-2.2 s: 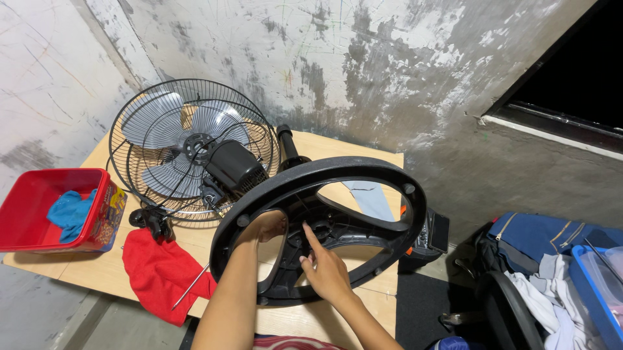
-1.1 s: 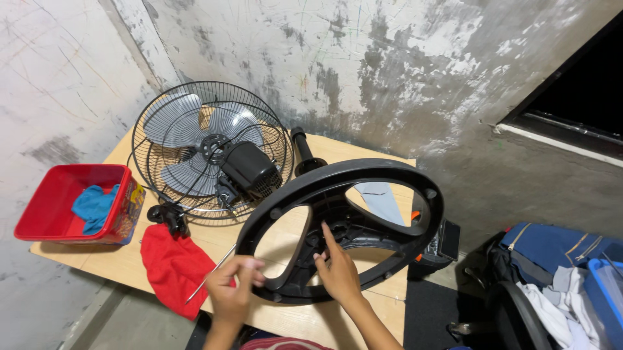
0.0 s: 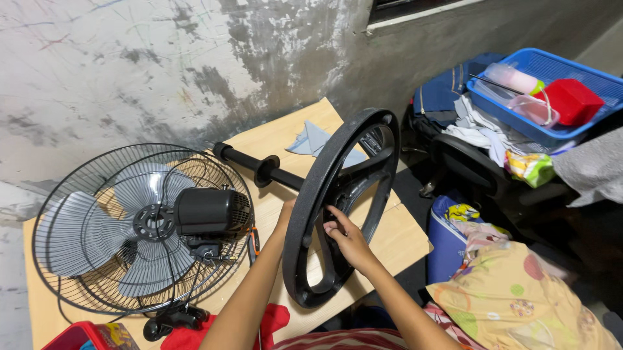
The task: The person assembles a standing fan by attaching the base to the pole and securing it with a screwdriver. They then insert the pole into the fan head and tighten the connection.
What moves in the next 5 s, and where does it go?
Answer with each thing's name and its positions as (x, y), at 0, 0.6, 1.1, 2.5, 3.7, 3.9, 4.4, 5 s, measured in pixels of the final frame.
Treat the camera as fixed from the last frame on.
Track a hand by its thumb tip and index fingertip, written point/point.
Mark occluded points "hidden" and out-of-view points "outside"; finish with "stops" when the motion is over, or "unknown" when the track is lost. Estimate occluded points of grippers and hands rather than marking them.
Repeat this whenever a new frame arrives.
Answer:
left hand: (312, 205)/(317, 204) (320, 200)/(322, 202) (319, 194)/(323, 196) (320, 192)/(320, 195) (320, 198)/(321, 194) (320, 198)/(319, 191) (313, 199)/(314, 197) (313, 198)/(317, 193)
right hand: (330, 230)/(330, 207) (330, 226)/(333, 208) (331, 223)/(335, 205) (329, 219)/(328, 204) stops

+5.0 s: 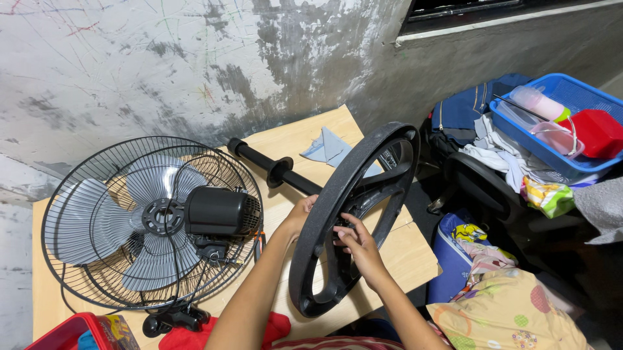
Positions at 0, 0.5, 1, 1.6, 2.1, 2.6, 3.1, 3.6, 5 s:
left hand: (329, 208)/(332, 203) (325, 209)/(330, 211) (323, 210)/(326, 210) (329, 210)/(332, 210) (327, 212)/(331, 205) (331, 211)/(334, 208) (326, 207)/(331, 207) (327, 208)/(330, 215) (324, 208)/(326, 214)
right hand: (341, 232)/(341, 215) (340, 232)/(341, 215) (339, 233)/(340, 215) (340, 232)/(341, 214) (341, 233)/(341, 214) (350, 219)/(354, 206) (345, 218)/(353, 205) (345, 221)/(352, 209) (338, 218)/(349, 202)

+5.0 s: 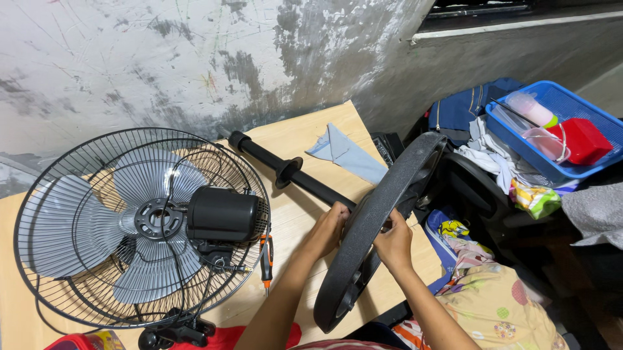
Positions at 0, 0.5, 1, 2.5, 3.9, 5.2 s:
right hand: (362, 225)/(372, 209) (362, 224)/(372, 208) (363, 226)/(372, 213) (360, 229)/(371, 222) stops

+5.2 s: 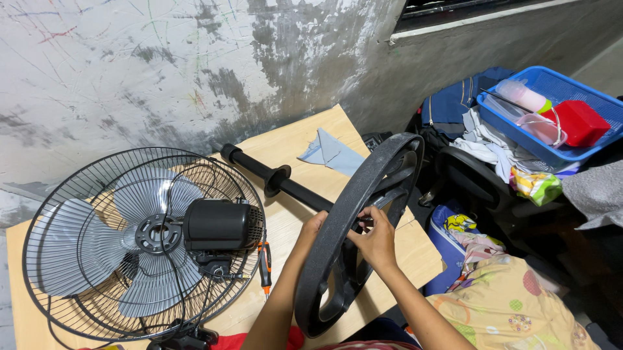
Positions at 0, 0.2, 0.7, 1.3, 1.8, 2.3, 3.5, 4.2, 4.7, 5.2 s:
left hand: (336, 223)/(338, 226) (335, 221)/(340, 226) (330, 222)/(334, 223) (332, 227)/(331, 229) (333, 223)/(333, 226) (335, 223)/(334, 229) (329, 212)/(330, 215) (331, 214)/(332, 212) (324, 217)/(330, 208) (331, 217)/(335, 212)

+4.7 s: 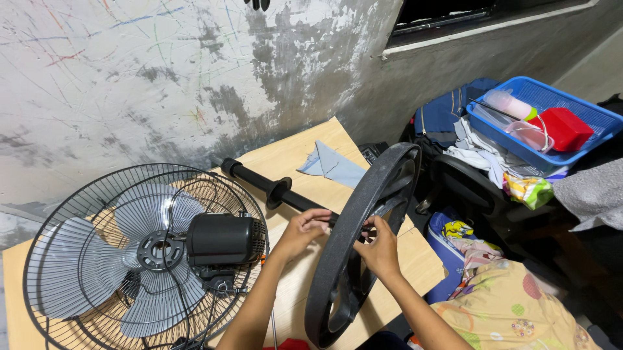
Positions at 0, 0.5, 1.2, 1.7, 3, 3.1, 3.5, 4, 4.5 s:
black fan base with pole: (357, 234) (354, 237) (352, 237) (355, 238) (355, 235) (356, 234) (388, 226) (387, 227) (476, 283)
small silver screw: hidden hidden hidden (296, 240) (248, 326) stops
left hand: (325, 229)/(331, 219) (333, 228)/(336, 223) (325, 234)/(329, 235) (295, 228)/(301, 222) outside outside (352, 268)/(363, 251) (335, 247)/(340, 230) (397, 264)/(404, 246)
right hand: (346, 239)/(362, 227) (345, 240)/(361, 228) (341, 243)/(357, 232) (348, 244)/(360, 231) (349, 242)/(363, 226) (351, 242)/(364, 225) (393, 214)/(400, 201) (389, 213)/(382, 192) (517, 344)/(509, 293)

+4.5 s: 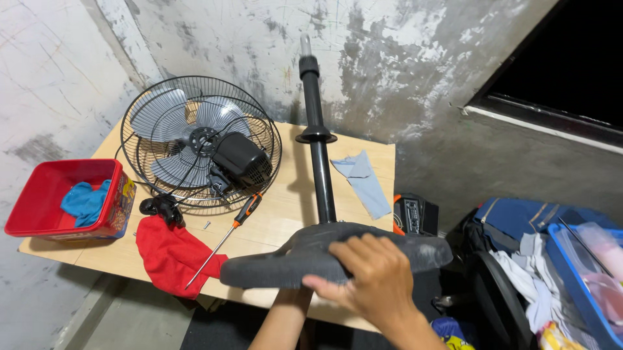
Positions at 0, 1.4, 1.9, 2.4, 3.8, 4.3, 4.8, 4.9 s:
black fan base with pole: (331, 248) (325, 262) (313, 237) (313, 242) (327, 235) stops
black plastic pole collar: (316, 136) (316, 136) (316, 136) (316, 136) (316, 136) (316, 136) (331, 231) (334, 219)
left hand: (313, 231)/(330, 228) (213, 265)/(221, 258) (194, 227)/(195, 225) (200, 230)/(204, 229) (269, 259)/(254, 258) (280, 231)/(273, 224) (314, 214)/(315, 216) (316, 207)/(318, 209)
right hand: (305, 278)/(335, 252) (327, 318)/(336, 288) (316, 311)/(332, 274) (326, 307)/(336, 295) (330, 324)/(323, 297) (353, 236)/(348, 239) (351, 217)/(343, 221) (355, 208)/(346, 211)

